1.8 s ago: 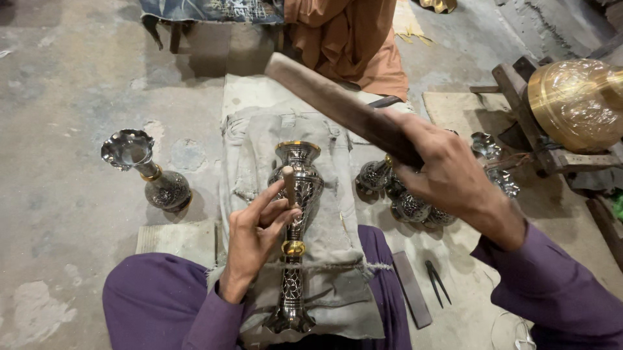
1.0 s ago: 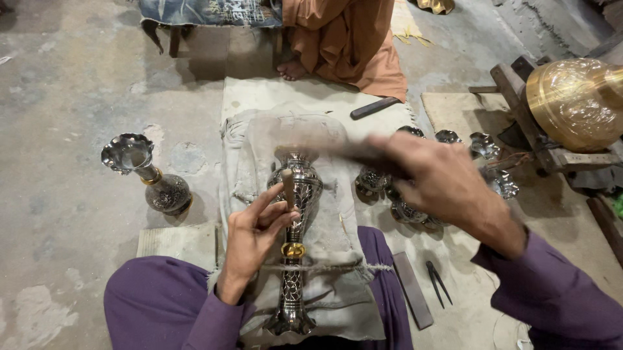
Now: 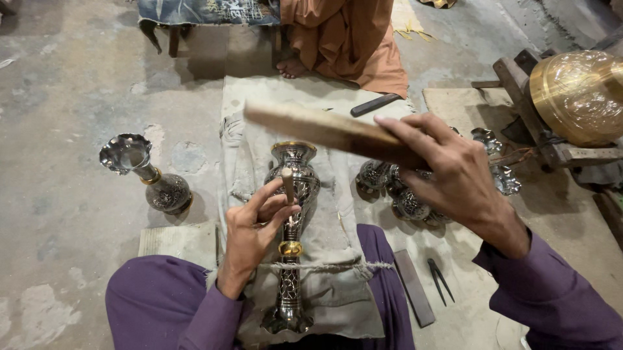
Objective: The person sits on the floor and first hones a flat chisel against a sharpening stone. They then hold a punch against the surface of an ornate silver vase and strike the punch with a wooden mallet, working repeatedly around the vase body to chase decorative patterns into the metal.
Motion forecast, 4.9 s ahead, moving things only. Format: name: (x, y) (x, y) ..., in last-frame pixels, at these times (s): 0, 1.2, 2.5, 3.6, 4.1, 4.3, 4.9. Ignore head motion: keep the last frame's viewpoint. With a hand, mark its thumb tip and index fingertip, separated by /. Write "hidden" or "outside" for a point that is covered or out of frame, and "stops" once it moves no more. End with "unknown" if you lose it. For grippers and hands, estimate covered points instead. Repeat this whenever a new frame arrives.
wooden mallet stick: (347, 134) (363, 153) (360, 132) (372, 115) (374, 119) (374, 143) (437, 174)
metal chasing punch: (289, 188) (295, 185) (294, 184) (295, 184) (296, 185) (295, 186) (259, 181)
left hand: (292, 208)/(283, 176) (295, 206)/(288, 172) (292, 207)/(286, 172) (290, 209)/(290, 174) (289, 209)/(290, 172) (290, 209)/(290, 173) (273, 202)/(259, 168)
right hand: (404, 162)/(387, 121) (401, 162)/(376, 137) (415, 152)/(397, 119) (407, 161)/(399, 116) (408, 172)/(395, 128) (414, 171)/(401, 134) (398, 226)/(399, 204)

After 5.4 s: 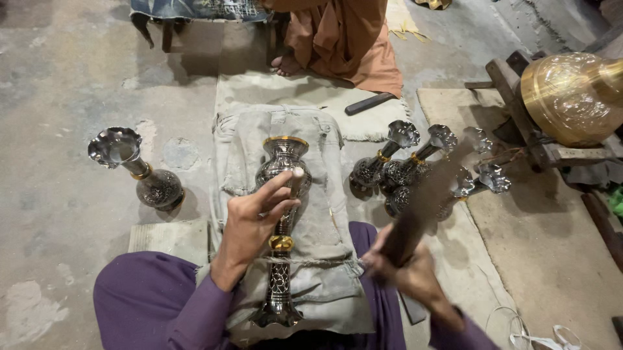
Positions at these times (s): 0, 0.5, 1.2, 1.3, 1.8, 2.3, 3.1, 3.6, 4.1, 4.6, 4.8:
wooden mallet stick: (423, 206) (358, 172) (356, 168) (372, 153) (386, 161) (413, 162) (392, 152) (374, 157) (359, 165) (355, 160) (381, 158)
right hand: (369, 261)/(374, 253) (388, 203)/(382, 162) (394, 179)/(389, 149) (394, 176)/(399, 142) (411, 183)/(411, 149) (422, 170)/(427, 144) (411, 172)/(405, 147) (402, 170)/(399, 145) (399, 169)/(395, 144) (393, 167)/(387, 142) (392, 166)/(383, 144)

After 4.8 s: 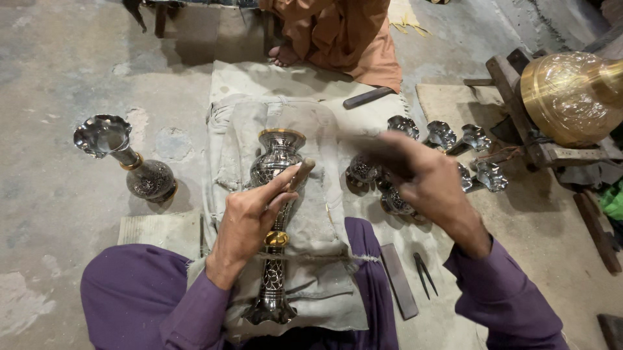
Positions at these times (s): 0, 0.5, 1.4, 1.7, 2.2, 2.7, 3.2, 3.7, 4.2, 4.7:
wooden mallet stick: (380, 154) (379, 142) (330, 113) (333, 105) (349, 111) (344, 115) (350, 108) (348, 139) (354, 116) (359, 123)
metal chasing punch: (302, 175) (301, 173) (291, 173) stops
left hand: (292, 196)/(294, 163) (292, 197)/(293, 162) (285, 194)/(285, 161) stops
right hand: (390, 162)/(382, 139) (381, 165)/(368, 131) (381, 156)/(369, 108) (379, 155)/(363, 115) (380, 161)/(370, 119) (392, 163)/(378, 116) (387, 156)/(372, 115) (399, 162)/(381, 122) (395, 159)/(375, 125) (406, 150)/(393, 112)

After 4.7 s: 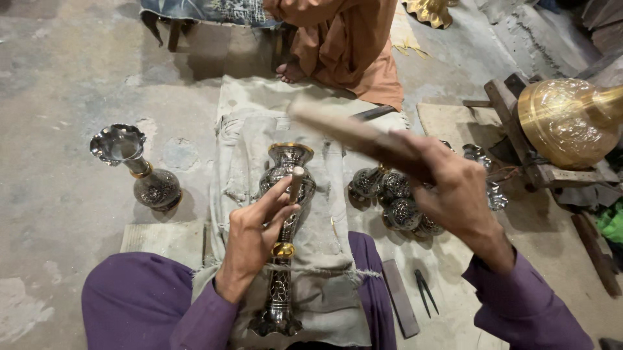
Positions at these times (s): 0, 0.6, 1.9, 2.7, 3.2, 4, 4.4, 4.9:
wooden mallet stick: (365, 139) (380, 131) (369, 169) (355, 156) (357, 170) (387, 196) (395, 182) (378, 185)
metal chasing punch: (295, 186) (295, 188) (298, 193) (300, 189) (284, 191) (302, 192) stops
left hand: (291, 207)/(287, 174) (291, 209)/(289, 175) (293, 210)/(296, 179) (295, 208)/(297, 175) (282, 201)/(284, 177) (299, 202)/(302, 177) stops
right hand: (410, 167)/(399, 130) (413, 178)/(400, 134) (412, 189)/(395, 157) (399, 176)/(390, 141) (406, 183)/(391, 152) (377, 254)/(386, 233) (395, 220)/(419, 186) (408, 209)/(413, 175)

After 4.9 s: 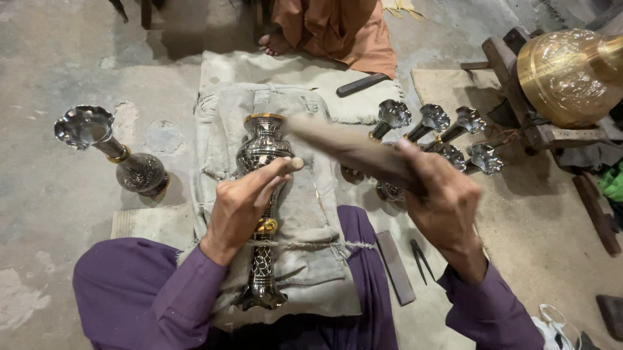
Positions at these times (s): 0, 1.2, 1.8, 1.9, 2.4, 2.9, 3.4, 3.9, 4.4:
wooden mallet stick: (365, 156) (379, 167) (392, 162) (375, 169) (376, 166) (388, 159) (371, 165) (365, 158) (342, 149)
metal chasing punch: (288, 168) (289, 167) (291, 166) (292, 165) (293, 164) (294, 162) stops
right hand: (397, 178)/(400, 142) (399, 182)/(410, 150) (403, 185)/(413, 149) (398, 186)/(402, 152) (402, 178)/(400, 146) (401, 181)/(401, 145) (389, 186)/(397, 146) (386, 180)/(387, 141) (374, 170)/(362, 130)

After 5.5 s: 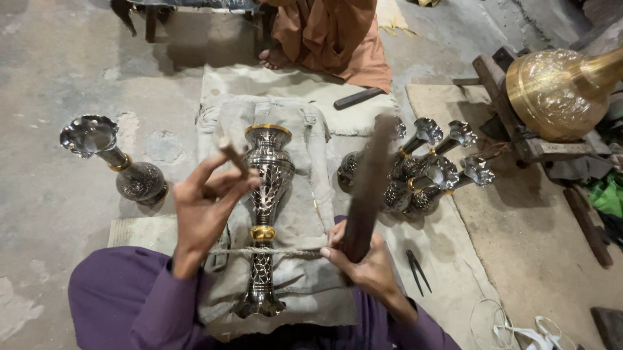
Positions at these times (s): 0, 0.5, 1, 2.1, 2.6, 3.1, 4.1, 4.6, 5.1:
wooden mallet stick: (368, 194) (234, 309) (245, 338) (327, 156) (310, 116) (315, 120) (319, 138) (384, 230) (374, 178)
metal chasing punch: (237, 161) (194, 174) (215, 173) (263, 173) (264, 173) (265, 173) (242, 174) (226, 152) (264, 149)
left hand: (248, 180)/(239, 153) (211, 193)/(195, 165) (227, 195)/(217, 165) (268, 197)/(260, 164) (267, 198)/(257, 166) (266, 198)/(258, 164) (247, 184)/(237, 158) (240, 171)/(221, 139) (268, 172)/(262, 139)
right hand: (325, 256)/(336, 245) (296, 325)/(289, 293) (277, 325)/(270, 304) (365, 183)/(350, 143) (372, 162)/(345, 116) (371, 153)/(348, 114) (361, 183)/(342, 139) (321, 269)/(337, 252) (353, 223)/(356, 208)

